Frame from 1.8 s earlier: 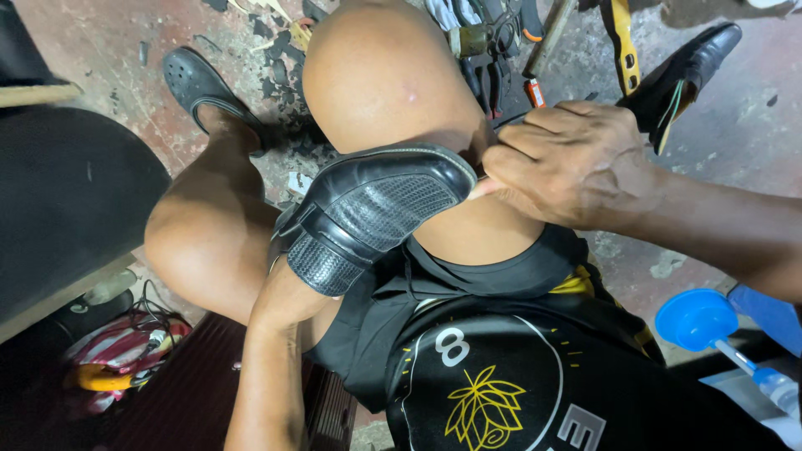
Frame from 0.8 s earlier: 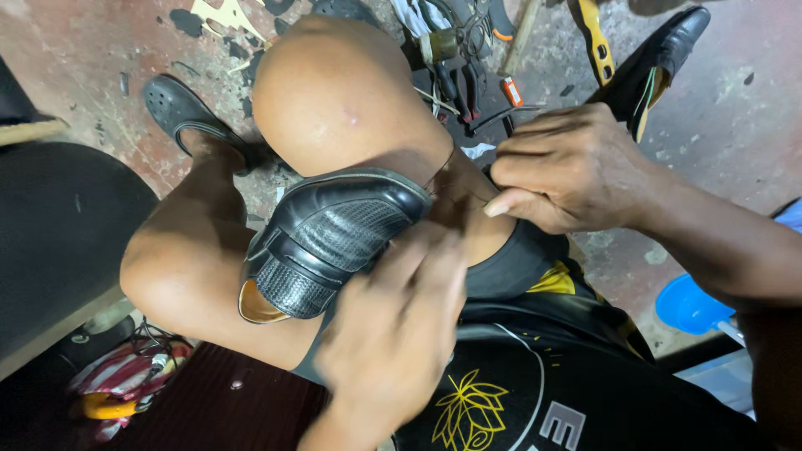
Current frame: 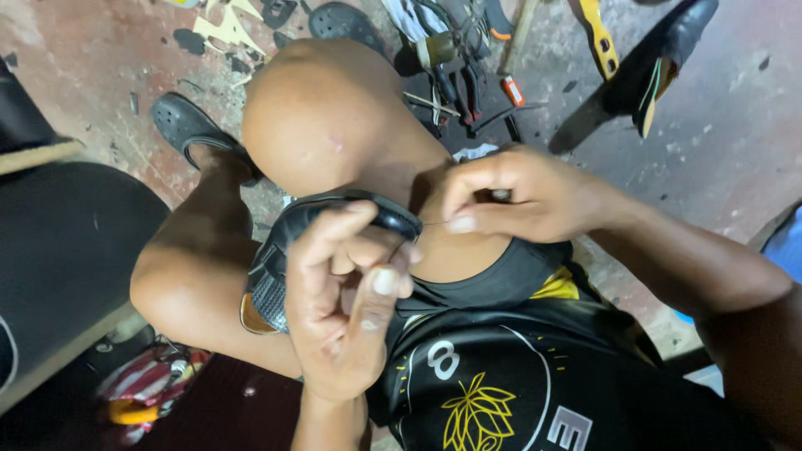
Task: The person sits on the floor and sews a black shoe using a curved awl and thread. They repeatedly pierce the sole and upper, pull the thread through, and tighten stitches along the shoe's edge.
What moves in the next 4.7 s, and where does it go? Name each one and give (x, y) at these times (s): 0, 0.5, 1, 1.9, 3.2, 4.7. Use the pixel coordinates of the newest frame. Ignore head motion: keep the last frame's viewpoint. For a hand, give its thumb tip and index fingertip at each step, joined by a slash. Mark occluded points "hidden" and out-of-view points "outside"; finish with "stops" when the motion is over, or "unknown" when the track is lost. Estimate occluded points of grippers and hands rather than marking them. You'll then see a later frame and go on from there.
black leather loafer: (301, 238) (316, 256) (312, 256) (323, 245) (327, 215) (304, 199)
wooden-handled awl: (499, 195) (498, 229) (504, 211) (516, 176) (440, 159) hidden
black thread: (429, 225) (463, 235) (454, 244) (512, 150) (243, 345) (202, 334)
left hand: (393, 271)/(366, 217) (469, 259)/(438, 189) (478, 257)/(426, 184) (281, 359)/(246, 341) (172, 361)/(181, 391) (288, 279)/(284, 288)
right hand: (460, 226)/(462, 223) (457, 245)/(452, 221) unknown

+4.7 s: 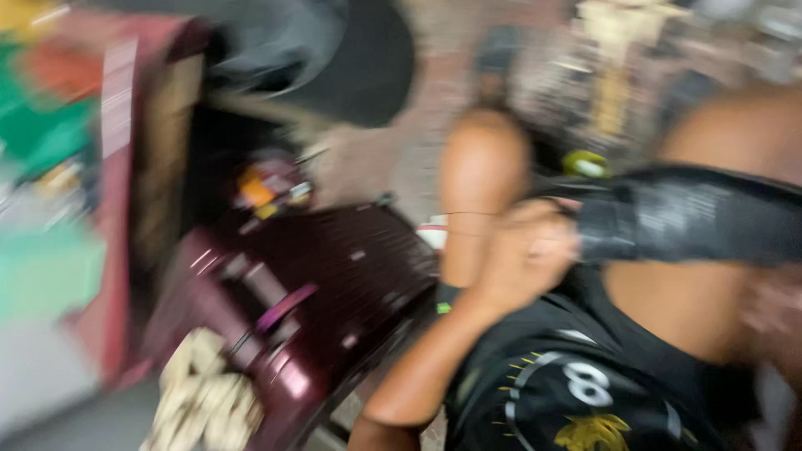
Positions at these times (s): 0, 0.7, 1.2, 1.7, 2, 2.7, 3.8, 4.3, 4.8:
black leather loafer: (677, 215) (654, 239) (669, 236) (661, 234) (672, 237) (721, 225) (692, 237) (708, 239) (619, 282)
wooden-handled awl: hidden hidden hidden outside outside outside hidden hidden (738, 281)
black thread: (466, 214) (507, 218) (535, 220) (510, 221) (573, 231) outside hidden hidden outside
left hand: (575, 247)/(561, 249) (569, 251)/(555, 257) (600, 264)/(605, 243) (584, 266)/(569, 262) (636, 279)/(630, 243) outside (586, 217)/(656, 203) (590, 225)/(668, 208) (534, 224)/(633, 236)

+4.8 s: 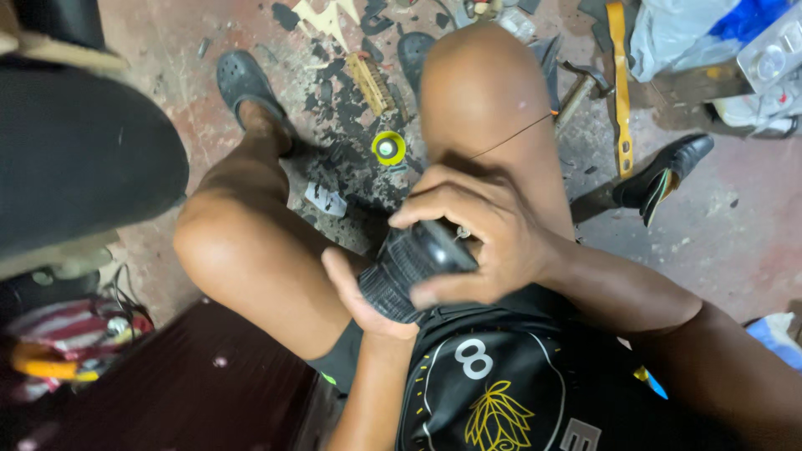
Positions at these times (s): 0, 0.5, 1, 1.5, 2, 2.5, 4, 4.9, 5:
black leather loafer: (414, 263) (410, 294) (383, 334) (358, 318) (335, 316) (332, 299) (315, 309) (298, 311) (301, 310)
wooden-handled awl: (462, 232) (458, 257) (453, 280) (405, 292) (359, 304) (365, 278) (360, 296) hidden hidden
left hand: (324, 252)/(410, 209) (386, 352)/(330, 318) (411, 368)/(331, 245) (354, 367)/(335, 230) (340, 374)/(342, 261) (322, 348)/(321, 220) (259, 358)/(312, 212) (279, 376)/(300, 235) (287, 372)/(301, 235)
right hand: (418, 296)/(407, 215) (386, 291)/(386, 241) (408, 310)/(399, 280) (468, 193)/(453, 189) (377, 301)/(344, 294) (373, 285)/(352, 262) (391, 302)/(359, 283) (392, 321)/(334, 304) (395, 322)/(336, 302)

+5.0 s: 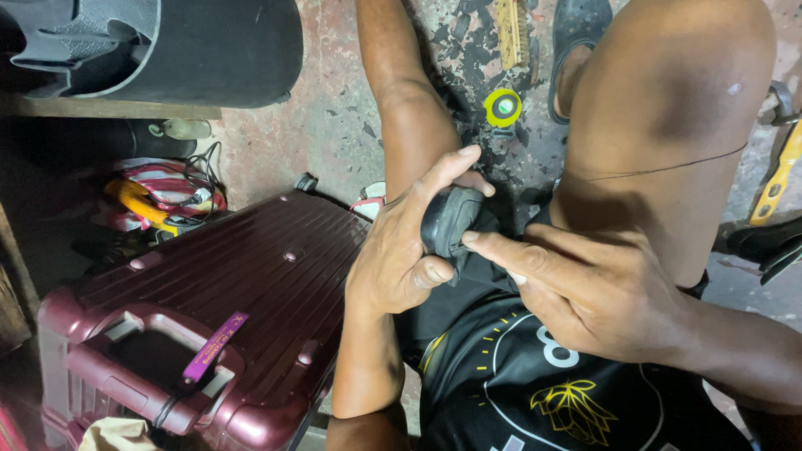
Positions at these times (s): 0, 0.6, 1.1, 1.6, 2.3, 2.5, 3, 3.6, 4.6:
black leather loafer: (452, 228) (470, 214) (499, 214) (586, 262) (643, 267) (643, 256) (627, 264) (584, 265) (507, 270)
left hand: (439, 281)/(462, 154) (497, 257)/(484, 171) (536, 255)/(511, 161) (632, 318)/(647, 214) (696, 317)/(689, 226) (699, 309)/(685, 218) (684, 315)/(677, 220) (500, 279)/(520, 268) (475, 289)/(492, 282)
right hand: (525, 275)/(481, 233) (546, 253)/(508, 223) (580, 255)/(543, 220) (689, 332)/(667, 283) (719, 330)/(701, 290) (718, 310)/(704, 282) (722, 313)/(713, 293) (717, 301)/(710, 283) (627, 317)/(623, 309)

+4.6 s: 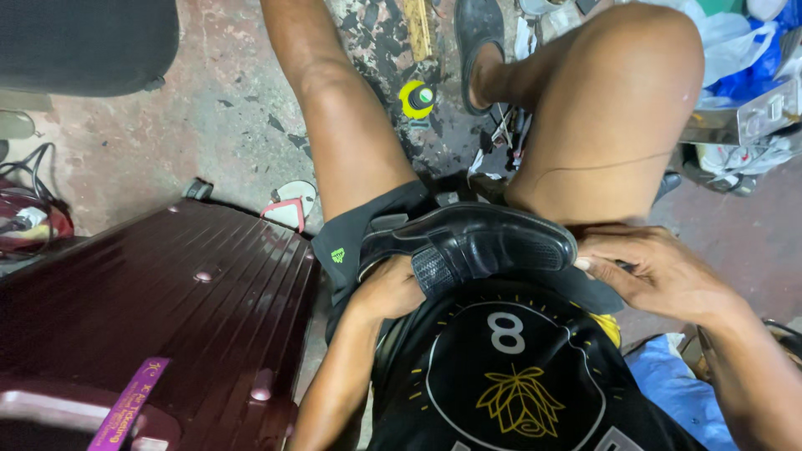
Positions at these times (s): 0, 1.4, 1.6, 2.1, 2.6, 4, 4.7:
black leather loafer: (474, 244) (504, 233) (506, 224) (495, 214) (498, 222) stops
wooden-handled awl: hidden (658, 249) (653, 237) (664, 236) (664, 235) (658, 229) (654, 220)
left hand: (446, 268)/(459, 260) (486, 243)/(487, 221) (492, 238)/(493, 218) (485, 229)/(484, 214) (491, 221)/(493, 202) (464, 231)/(470, 215) (476, 231)/(484, 216)
right hand: (588, 266)/(582, 261) (627, 249)/(618, 239) (624, 239)/(617, 228) (621, 229)/(618, 222) (629, 231)/(626, 227) (640, 240)/(632, 230) (645, 229)/(651, 225)

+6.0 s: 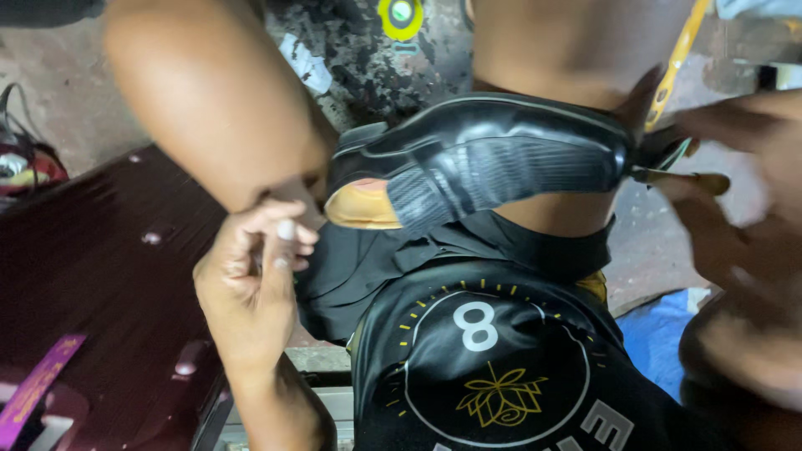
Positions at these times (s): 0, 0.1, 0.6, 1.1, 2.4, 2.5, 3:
black leather loafer: (482, 163) (482, 163) (445, 159) (526, 129) (515, 148) (511, 148) (479, 154)
wooden-handled awl: (683, 179) (710, 174) stops
left hand: (292, 223)/(302, 208) (260, 219)/(265, 203) (336, 185)/(322, 167) (282, 228)/(278, 225) (443, 222)/(444, 204) (428, 234)/(428, 220) (419, 213)/(421, 204)
right hand: (620, 206)/(654, 153) (598, 223)/(653, 153) (492, 197)/(461, 102) (607, 192)/(619, 61) (582, 183)/(604, 81) (562, 186)/(596, 88) (517, 192)/(543, 89)

